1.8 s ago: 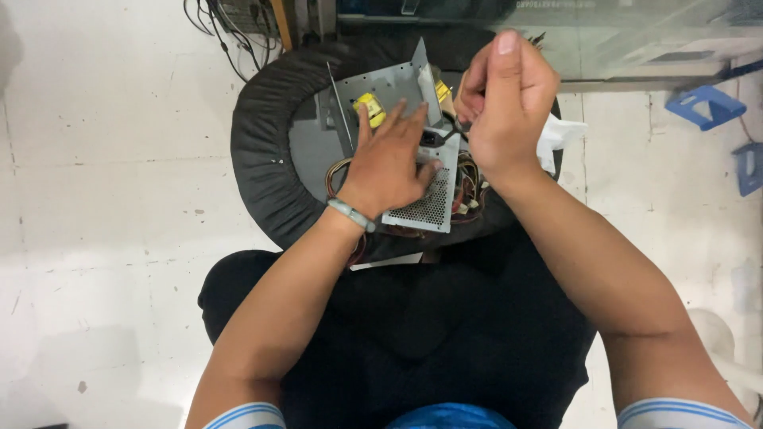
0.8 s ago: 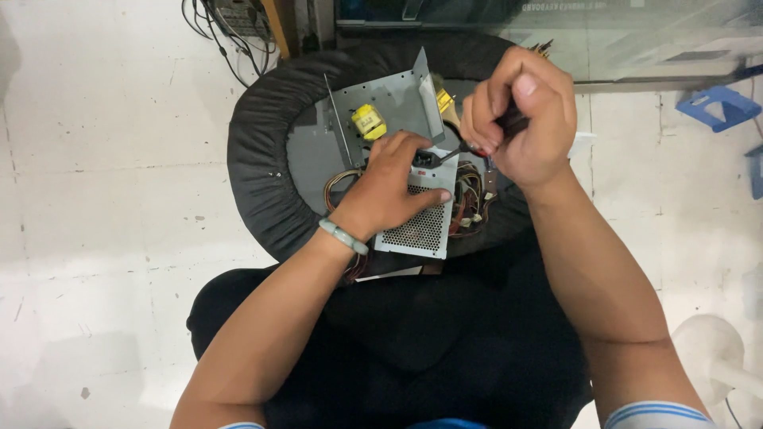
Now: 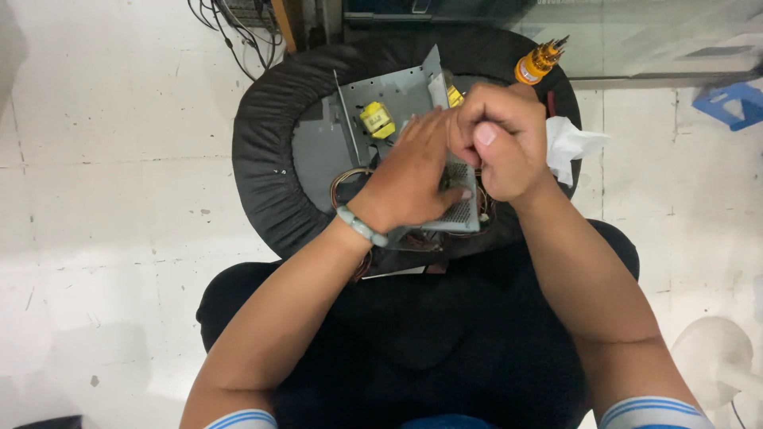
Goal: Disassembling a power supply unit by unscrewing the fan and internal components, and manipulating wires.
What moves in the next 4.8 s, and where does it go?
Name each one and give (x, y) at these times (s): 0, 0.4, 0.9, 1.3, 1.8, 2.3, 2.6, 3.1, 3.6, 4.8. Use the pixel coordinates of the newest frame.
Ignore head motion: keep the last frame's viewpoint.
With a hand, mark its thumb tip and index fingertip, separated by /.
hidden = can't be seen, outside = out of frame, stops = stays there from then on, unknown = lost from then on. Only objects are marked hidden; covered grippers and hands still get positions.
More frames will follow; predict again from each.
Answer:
dark-handled screwdriver: (492, 148) (492, 149) (488, 141) (498, 146) (503, 127) (510, 133) (506, 130) (475, 142) (510, 139) (501, 131)
grey power supply unit with wires: (447, 197) (434, 202) (430, 203) stops
left hand: (466, 199)/(459, 120) (468, 211)/(444, 137) (464, 216)/(441, 141) (466, 213)/(441, 141) (459, 191)/(450, 139) (460, 188)/(446, 140) (457, 183)/(455, 152) (454, 181)/(453, 154) (452, 183)/(451, 156) (446, 158)/(468, 160)
right hand: (471, 124)/(466, 147) (565, 118)/(539, 92) (585, 94)/(539, 113) (533, 125)/(513, 158) (521, 103)/(502, 139) (577, 84)/(534, 124) (564, 77)/(529, 98) (520, 89)/(491, 123) (578, 86)/(545, 123) (512, 105)/(488, 139)

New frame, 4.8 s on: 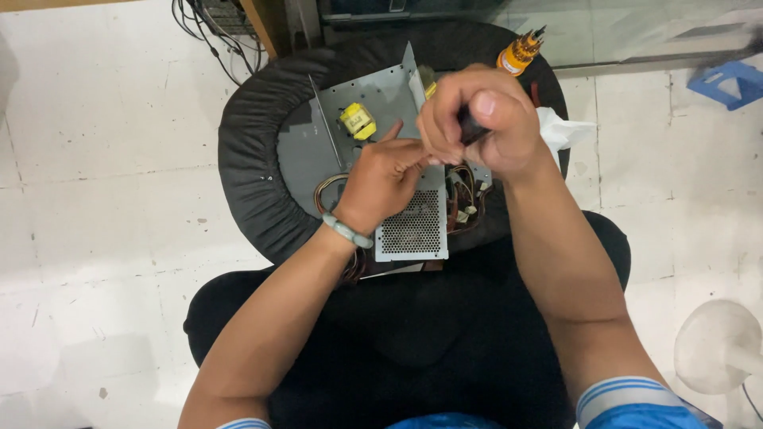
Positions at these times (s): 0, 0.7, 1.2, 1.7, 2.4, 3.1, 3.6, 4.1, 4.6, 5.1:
dark-handled screwdriver: (465, 131) (464, 121) (470, 132) (474, 118) (456, 142) (462, 126) (465, 133) stops
left hand: (427, 158)/(447, 158) (437, 153)/(447, 143) (439, 158)/(446, 147) (445, 159)/(440, 148) (438, 162)/(453, 110) (439, 156)/(448, 134) (451, 158)/(447, 136) (455, 170)/(454, 138) (443, 153)/(460, 119) (457, 161)/(462, 129)
right hand: (470, 106)/(455, 139) (459, 117)/(468, 85) (473, 121)/(479, 96) (448, 106)/(495, 35) (464, 129)/(449, 120) (456, 120)/(472, 62) (484, 133)/(473, 97) (484, 105)/(485, 99) (466, 130)/(456, 74) (461, 131)/(469, 105)

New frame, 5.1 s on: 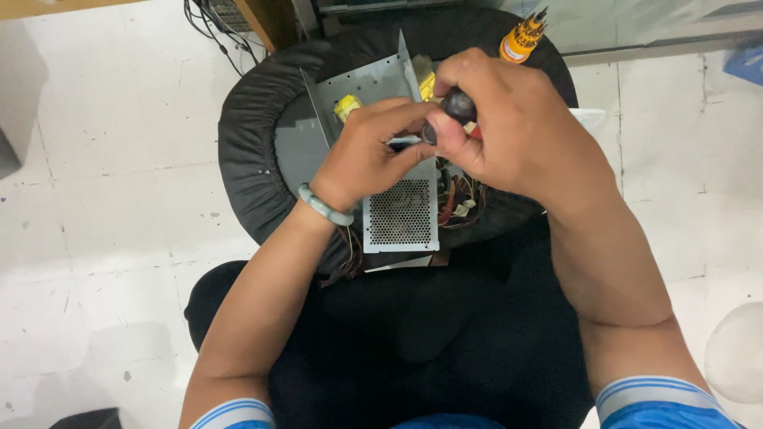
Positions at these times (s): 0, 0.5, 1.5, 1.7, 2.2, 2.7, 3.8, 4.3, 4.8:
dark-handled screwdriver: (446, 117) (438, 107) (437, 105) (428, 118) (413, 145) (422, 145) (385, 162) (388, 182) (398, 180)
grey power supply unit with wires: (399, 197) (397, 196) (394, 200) (391, 204) (391, 201) (380, 219) stops
left hand: (441, 149)/(445, 116) (429, 139)/(436, 116) (442, 154)/(422, 117) (420, 154)/(440, 101) (419, 166)/(416, 131) (413, 169)/(428, 140) (386, 168)/(376, 183) (395, 185)/(406, 166) (397, 182)/(395, 174)
right hand: (434, 116)/(445, 89) (414, 122)/(432, 66) (416, 116)/(421, 24) (424, 106)/(427, 20) (389, 167)/(378, 99) (417, 146)/(428, 112) (372, 198)/(356, 178) (404, 174)/(371, 173) (397, 190)/(393, 160)

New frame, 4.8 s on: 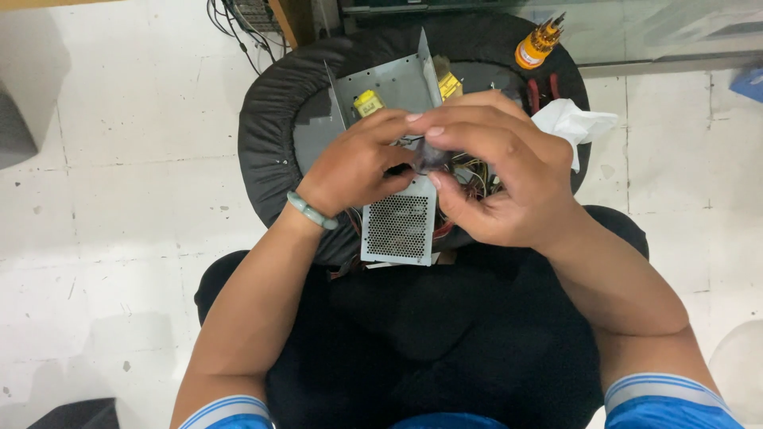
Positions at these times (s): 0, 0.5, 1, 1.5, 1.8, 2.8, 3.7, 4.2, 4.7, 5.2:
dark-handled screwdriver: (433, 155) (447, 161) (454, 164) (458, 163) (456, 165) (457, 156) (463, 149) (456, 143) (466, 139) (549, 94)
left hand: (418, 173)/(416, 164) (415, 175)/(415, 169) (414, 175)/(415, 170) (414, 177)/(415, 172) (416, 176)/(414, 172) (411, 179)/(417, 167) (420, 174)/(412, 176) (420, 176)/(411, 166) (425, 174)/(406, 173) (415, 158)/(403, 152)
right hand: (429, 167)/(431, 134) (448, 166)/(470, 148) (444, 188)/(463, 168) (440, 192)/(506, 173) (461, 186)/(500, 156) (458, 168)/(499, 133) (463, 167)/(502, 133) (473, 148)/(496, 119) (478, 141)/(508, 116) (601, 84)/(687, 56)

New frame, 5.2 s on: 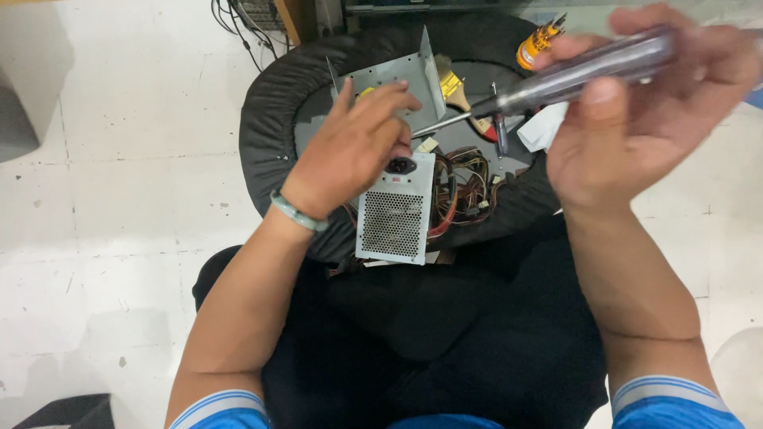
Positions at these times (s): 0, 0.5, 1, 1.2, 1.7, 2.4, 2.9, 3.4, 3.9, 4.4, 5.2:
dark-handled screwdriver: (548, 86) (536, 123) (535, 111) (533, 113) (528, 114) (547, 137) (478, 114) (445, 113) (413, 124) (390, 127) hidden
grey power supply unit with wires: (396, 207) (396, 207) (396, 207) (396, 207) (396, 207) (402, 200) (415, 196) (413, 197) (412, 197) (396, 211) (418, 197)
left hand: (415, 152)/(403, 146) (271, 135)/(278, 131) (276, 134)/(255, 127) (276, 130)/(254, 126) (266, 117)/(251, 126) (396, 181)/(393, 150) (415, 171)/(385, 134) (412, 172)/(384, 134) (411, 171)/(382, 123) (393, 163)/(410, 140) (390, 152)/(384, 165)
right hand: (601, 77)/(687, 47) (562, 80)/(583, 62) (561, 68)/(579, 47) (558, 69)/(576, 49) (553, 70)/(572, 48) (622, 87)/(589, 92) (545, 52)/(495, 77) (471, 66)/(438, 91) (417, 90)/(397, 122) (378, 82)/(374, 121) (330, 80)/(322, 96)

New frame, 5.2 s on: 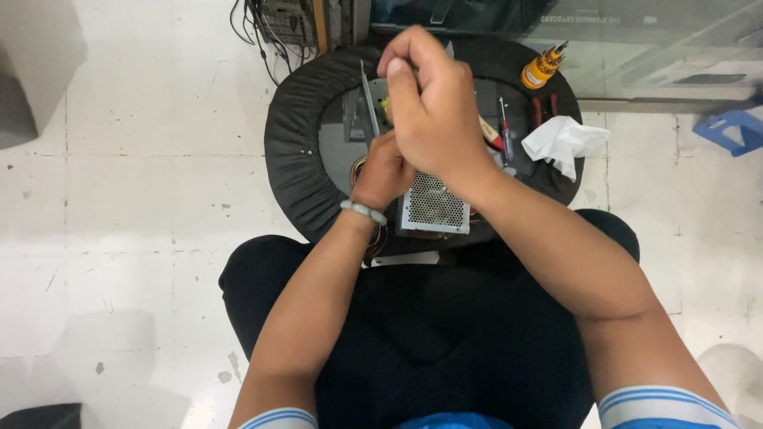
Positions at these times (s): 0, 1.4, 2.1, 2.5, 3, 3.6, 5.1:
dark-handled screwdriver: hidden (452, 110) (444, 127) (451, 127) (422, 154) (433, 148) (443, 147)
left hand: (411, 150)/(405, 161) (430, 137)/(443, 137) (419, 143)/(436, 132) (433, 148)/(440, 135) (451, 178)/(419, 136) (452, 176)/(428, 148) (455, 175)/(428, 150)
right hand: (396, 63)/(387, 77) (444, 62)/(475, 73) (435, 107)/(455, 95) (455, 112)/(488, 97) (440, 133)/(452, 133) (472, 123)/(481, 128) (495, 144)/(501, 148)

